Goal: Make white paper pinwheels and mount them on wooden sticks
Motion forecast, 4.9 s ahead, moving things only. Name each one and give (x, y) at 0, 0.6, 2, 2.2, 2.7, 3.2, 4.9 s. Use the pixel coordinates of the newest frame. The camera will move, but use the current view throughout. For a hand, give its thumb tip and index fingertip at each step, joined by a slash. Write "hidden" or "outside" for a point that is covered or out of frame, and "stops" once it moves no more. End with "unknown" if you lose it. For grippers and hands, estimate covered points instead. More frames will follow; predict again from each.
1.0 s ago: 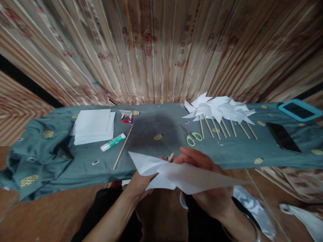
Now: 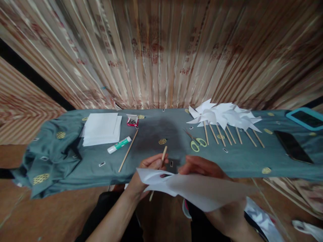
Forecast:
white paper pinwheel: (179, 184) (167, 199) (162, 203) (161, 204) (161, 204) (161, 203) (157, 170)
wooden stick: (162, 159) (165, 167) (161, 176) (162, 176) (162, 178) (161, 178) hidden
left hand: (165, 162)/(167, 160) (166, 173)/(169, 169) (164, 180)/(161, 185) (162, 180)/(163, 183) (163, 182)/(164, 181) (162, 183)/(161, 188) (161, 174)/(159, 170)
right hand: (186, 186)/(186, 158) (177, 193)/(178, 171) (167, 202)/(173, 174) (166, 203)/(173, 173) (168, 204)/(173, 170) (168, 203)/(170, 172) (162, 171)/(162, 156)

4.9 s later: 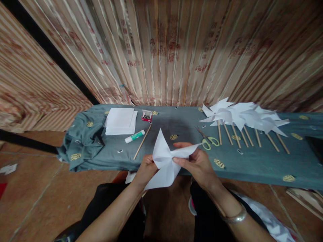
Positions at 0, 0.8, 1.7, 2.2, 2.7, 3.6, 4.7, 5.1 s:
white paper pinwheel: (169, 159) (167, 155) (160, 163) (161, 159) (163, 158) (168, 160) (170, 185) (173, 183)
wooden stick: hidden (152, 192) (153, 198) (153, 192) hidden hidden (166, 163) (171, 164)
left hand: (172, 162)/(170, 160) (170, 160)/(169, 161) (163, 170)/(163, 167) (163, 167)/(161, 164) unknown
right hand: (173, 159)/(174, 147) (168, 157)/(169, 149) (160, 165)/(162, 156) (161, 161)/(162, 153) (162, 160)/(163, 153) (169, 165)/(170, 158) (174, 182)/(171, 179) (177, 180)/(174, 173)

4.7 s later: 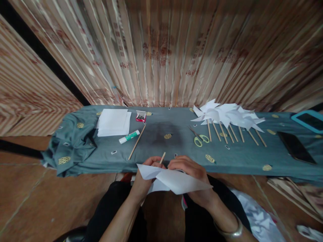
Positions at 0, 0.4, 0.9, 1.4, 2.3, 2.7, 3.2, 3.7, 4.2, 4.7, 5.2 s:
white paper pinwheel: (167, 178) (169, 176) (170, 175) (170, 176) (170, 176) (170, 174) (167, 167) (162, 160) (160, 157) stops
wooden stick: (162, 159) (167, 160) (169, 160) (169, 161) (169, 162) (170, 162) (164, 179) (159, 195) (162, 189) (165, 189) (166, 189)
left hand: (164, 165)/(163, 161) (169, 169)/(166, 168) (169, 169)/(167, 168) (168, 169)/(168, 171) (169, 170)/(169, 169) (170, 171)/(170, 169) (168, 171)/(167, 169) (169, 169)/(166, 164) (166, 166)/(162, 165) (166, 168)/(163, 167) (169, 170)/(167, 170)
right hand: (170, 175)/(167, 172) (172, 173)/(170, 166) (172, 171)/(171, 165) (173, 172)/(171, 165) (173, 170)/(171, 166) (172, 172)/(172, 166) (173, 165)/(172, 163) (165, 158)/(164, 158) (163, 157)/(167, 157) (163, 159)/(164, 155) (164, 159)/(163, 155)

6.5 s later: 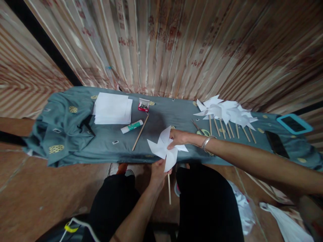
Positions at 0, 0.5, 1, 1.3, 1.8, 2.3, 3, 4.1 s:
white paper pinwheel: (166, 148) (166, 148) (166, 147) (166, 147) (166, 148) (166, 148) (166, 148) (164, 137)
wooden stick: (169, 179) (168, 177) (168, 177) (168, 175) (167, 178) (166, 177) (167, 176) (169, 169)
left hand: (173, 157)/(171, 165) (172, 155)/(171, 166) (171, 155)/(171, 166) (171, 155)/(171, 166) (171, 156)/(172, 161) (171, 155)/(171, 164) (169, 156)/(171, 165) (170, 147)/(167, 157)

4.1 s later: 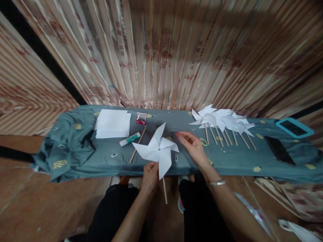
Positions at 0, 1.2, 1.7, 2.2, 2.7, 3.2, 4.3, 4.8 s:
white paper pinwheel: (159, 149) (163, 120) (173, 125) (169, 123) (170, 124) (177, 128) (174, 128) (173, 126)
wooden stick: (164, 181) (165, 148) (171, 152) (169, 144) (169, 151) (171, 153) (169, 154) (169, 146)
left hand: (164, 158)/(162, 168) (167, 143)/(165, 141) (174, 149)/(172, 146) (172, 145)/(170, 143) (172, 147)/(171, 144) (176, 150)/(174, 149) (173, 152)/(171, 150) (171, 148)/(171, 147)
right hand: (177, 137)/(176, 135) (165, 149)/(165, 150) (191, 130)/(190, 128) (184, 135)/(182, 138) (189, 141)/(184, 144) (199, 132)/(197, 130) (196, 133)/(196, 129) (179, 143)/(177, 143)

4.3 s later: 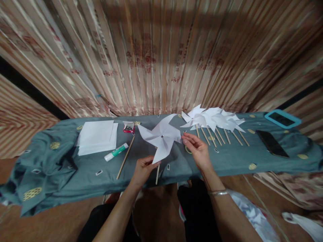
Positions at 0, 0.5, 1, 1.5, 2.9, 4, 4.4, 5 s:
white paper pinwheel: (161, 136) (160, 134) (159, 134) (163, 137) (162, 137) (184, 112) (188, 120) (186, 123)
wooden stick: (159, 165) (158, 157) (158, 157) (160, 160) (160, 160) (187, 132) (194, 134) (193, 138)
left hand: (162, 162)/(161, 160) (160, 159)/(160, 157) (160, 159)/(159, 157) (162, 162)/(162, 159) (161, 162)/(162, 160) (157, 153)/(157, 148) (145, 157)/(146, 151) (120, 157)/(122, 153)
right hand: (183, 139)/(184, 135) (166, 153)/(166, 153) (181, 145)/(181, 146) (173, 149)/(175, 143) (167, 154)/(167, 154) (185, 139)/(188, 142) (192, 138)/(196, 142) (153, 149)/(151, 150)

